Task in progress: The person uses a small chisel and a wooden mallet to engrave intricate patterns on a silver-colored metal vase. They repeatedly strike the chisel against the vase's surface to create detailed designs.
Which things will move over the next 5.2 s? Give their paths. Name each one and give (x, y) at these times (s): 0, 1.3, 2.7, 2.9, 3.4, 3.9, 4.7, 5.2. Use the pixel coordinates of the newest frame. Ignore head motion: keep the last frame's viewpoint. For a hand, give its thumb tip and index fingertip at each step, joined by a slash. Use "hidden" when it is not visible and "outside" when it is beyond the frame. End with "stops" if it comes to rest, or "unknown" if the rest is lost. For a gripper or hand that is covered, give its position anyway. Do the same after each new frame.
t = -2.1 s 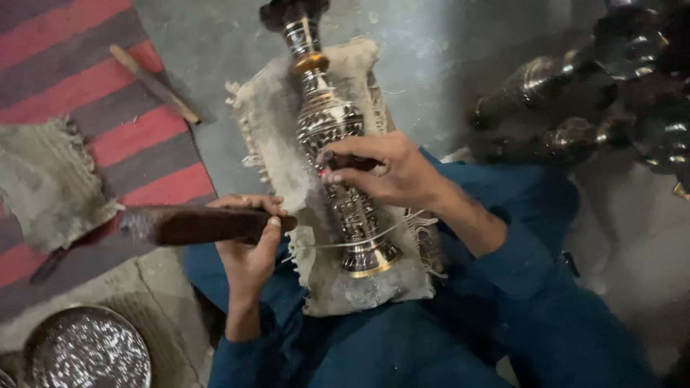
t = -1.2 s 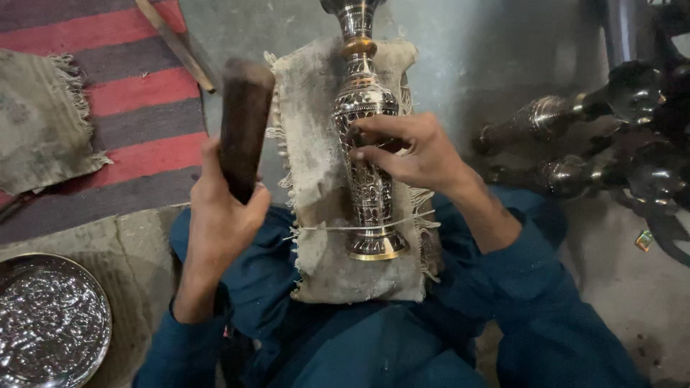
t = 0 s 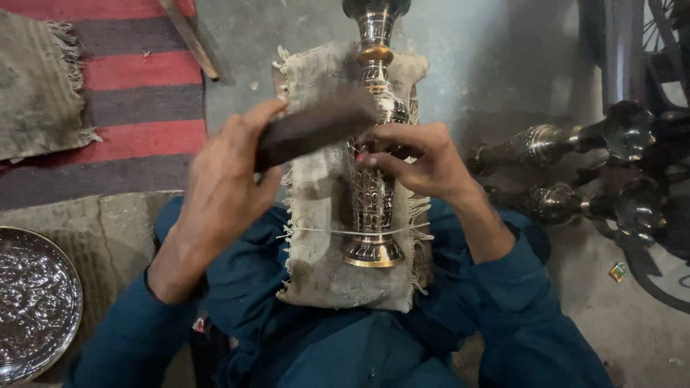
dark wooden mallet: (286, 138) (269, 148) (312, 160) (299, 170) (322, 153) (285, 159) (287, 141) (249, 161)
small metal chisel: (364, 145) (363, 143) (388, 151) (389, 152) (386, 150) (383, 151) (374, 149) (382, 149)
left hand: (279, 160)/(280, 103) (249, 162)/(268, 113) (289, 197)/(299, 133) (282, 193)/(303, 136) (300, 188)/(315, 121) (276, 159)/(306, 120) (293, 168)/(297, 113) (296, 194)/(264, 161)
right hand: (372, 160)/(363, 144) (368, 154)/(355, 132) (388, 167)/(382, 145) (384, 165)/(378, 148) (385, 166)/(379, 150) (380, 164)/(376, 155) (379, 163)/(373, 145) (382, 159)/(372, 142)

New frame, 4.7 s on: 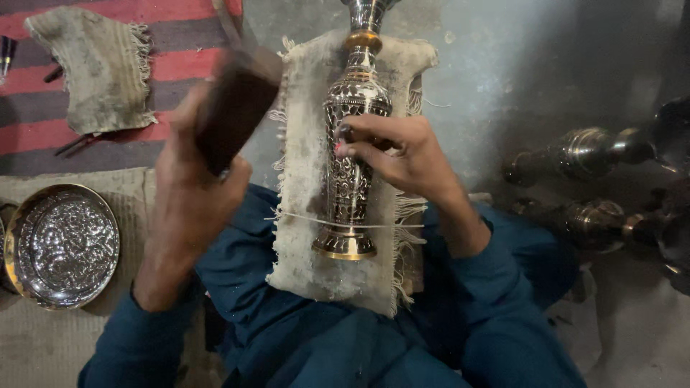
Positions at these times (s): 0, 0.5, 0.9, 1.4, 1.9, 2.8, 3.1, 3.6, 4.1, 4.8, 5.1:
dark wooden mallet: (230, 116) (225, 139) (256, 141) (260, 147) (259, 142) (250, 142) (250, 144) (245, 157) (228, 140) (253, 136) (256, 133)
left hand: (245, 146)/(229, 86) (272, 177)/(242, 142) (245, 177)/(228, 123) (244, 166)/(239, 113) (239, 169)/(234, 133) (234, 166)/(246, 106) (241, 155)/(245, 112) (238, 167)/(239, 128) (260, 179)/(230, 140) (243, 161)/(238, 99) (245, 164)/(246, 103)
right hand: (350, 152)/(342, 131) (351, 147)/(339, 127) (349, 151)/(337, 132) (352, 153)/(340, 135) (350, 154)/(342, 144) (348, 146)/(334, 129) (342, 149)/(328, 126) (349, 154)/(331, 141) (346, 139)/(336, 120) (345, 142)/(336, 120) (347, 143)/(339, 125)

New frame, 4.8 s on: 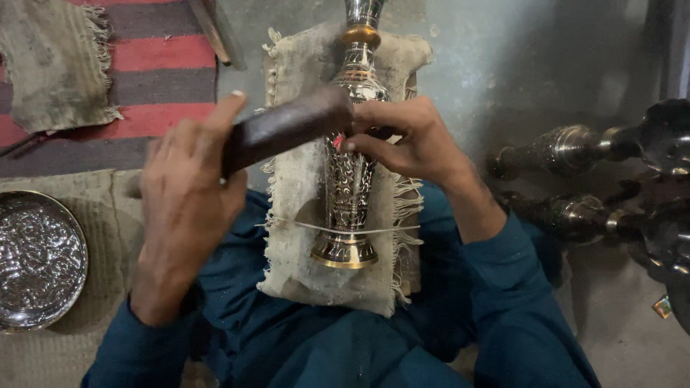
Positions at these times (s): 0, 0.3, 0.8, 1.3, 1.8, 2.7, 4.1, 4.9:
dark wooden mallet: (253, 142) (256, 138) (242, 140) (248, 125) (244, 132) (233, 136) (226, 215) (243, 166)
small metal chisel: (350, 133) (346, 128) (350, 133) (349, 130) (352, 124) (363, 108) (320, 130) (311, 128)
left hand: (236, 166)/(233, 100) (238, 169)/(242, 104) (236, 139)/(236, 92) (245, 156)/(222, 90) (234, 160)/(236, 95) (220, 170)/(214, 111) (312, 241)/(307, 219) (254, 203)/(233, 164)
right hand: (347, 144)/(337, 121) (348, 146)/(340, 126) (350, 146)/(339, 128) (353, 148)/(344, 136) (351, 136)/(339, 111) (369, 110)/(358, 94) (322, 152)/(307, 117) (314, 151)/(297, 120)

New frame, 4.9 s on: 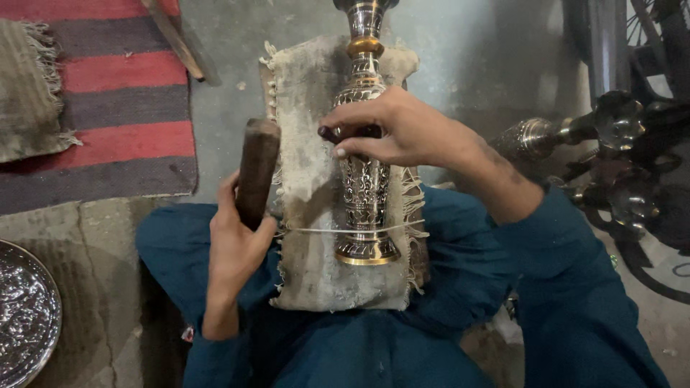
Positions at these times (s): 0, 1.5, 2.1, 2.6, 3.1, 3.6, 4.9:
dark wooden mallet: (256, 178) (262, 158) (270, 151) (239, 165) (203, 186) (245, 191) (278, 164)
small metal chisel: (335, 134) (339, 134) (335, 128) (323, 134) (362, 107) (354, 129) (347, 135)
left hand: (267, 215)/(243, 177) (261, 178)/(234, 131) (263, 182)/(241, 132) (258, 187)/(238, 135) (256, 206)/(205, 164) (276, 219)/(242, 190) (269, 191)/(247, 139)
right hand: (340, 155)/(320, 127) (348, 153)/(326, 135) (345, 145)/(322, 124) (333, 149)/(313, 131) (365, 129)/(347, 113) (363, 142)/(342, 122) (360, 152)/(337, 132)

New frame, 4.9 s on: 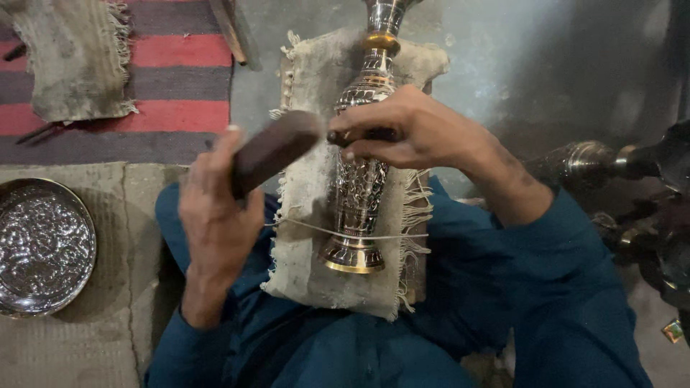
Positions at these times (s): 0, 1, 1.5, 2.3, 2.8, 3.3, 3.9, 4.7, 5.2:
dark wooden mallet: (264, 157) (268, 156) (258, 150) (237, 184) (274, 175) (243, 173) (242, 217) (228, 214) (254, 206)
small metal chisel: (341, 137) (348, 137) (333, 131) (322, 152) (326, 152) (416, 63) (460, 124) (414, 142) (385, 135)
engraved silver vase: (367, 138) (367, 138) (367, 138) (367, 138) (367, 138) (367, 138) (367, 138) (355, 134) (342, 135)
left hand: (258, 182)/(229, 130) (252, 173)/(235, 130) (263, 184)/(232, 129) (269, 200)/(226, 165) (259, 193)/(227, 153) (251, 204)/(228, 159) (307, 239)/(295, 198) (350, 283)/(354, 269) (250, 231)/(251, 200)
right hand: (353, 157)/(330, 133) (357, 153)/(330, 138) (348, 146)/(323, 127) (339, 167)/(316, 152) (337, 169)/(318, 155) (409, 87)/(405, 74) (445, 113)/(455, 111) (402, 146)/(417, 129) (374, 137)/(385, 116)

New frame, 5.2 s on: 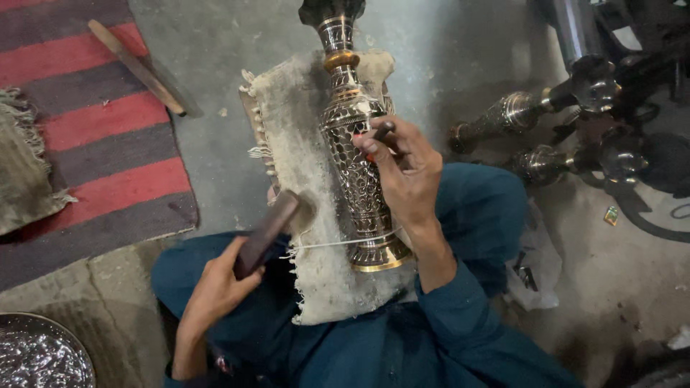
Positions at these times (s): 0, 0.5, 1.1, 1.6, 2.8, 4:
dark wooden mallet: (259, 244) (258, 142) (257, 104) (284, 115) (234, 92) (269, 94)
small metal chisel: (379, 135) (374, 134) hidden hidden (374, 135) (366, 123)
left hand: (263, 269)/(250, 240) (241, 179)/(249, 115) (258, 115)/(300, 60) (264, 134)/(303, 67) (251, 88)/(304, 53) (243, 116)/(266, 68)
right hand: (370, 139)/(375, 119) (365, 143)/(375, 120) (362, 147)/(368, 133) (367, 144)/(376, 127) (368, 140)/(372, 119) (362, 133)/(366, 113)

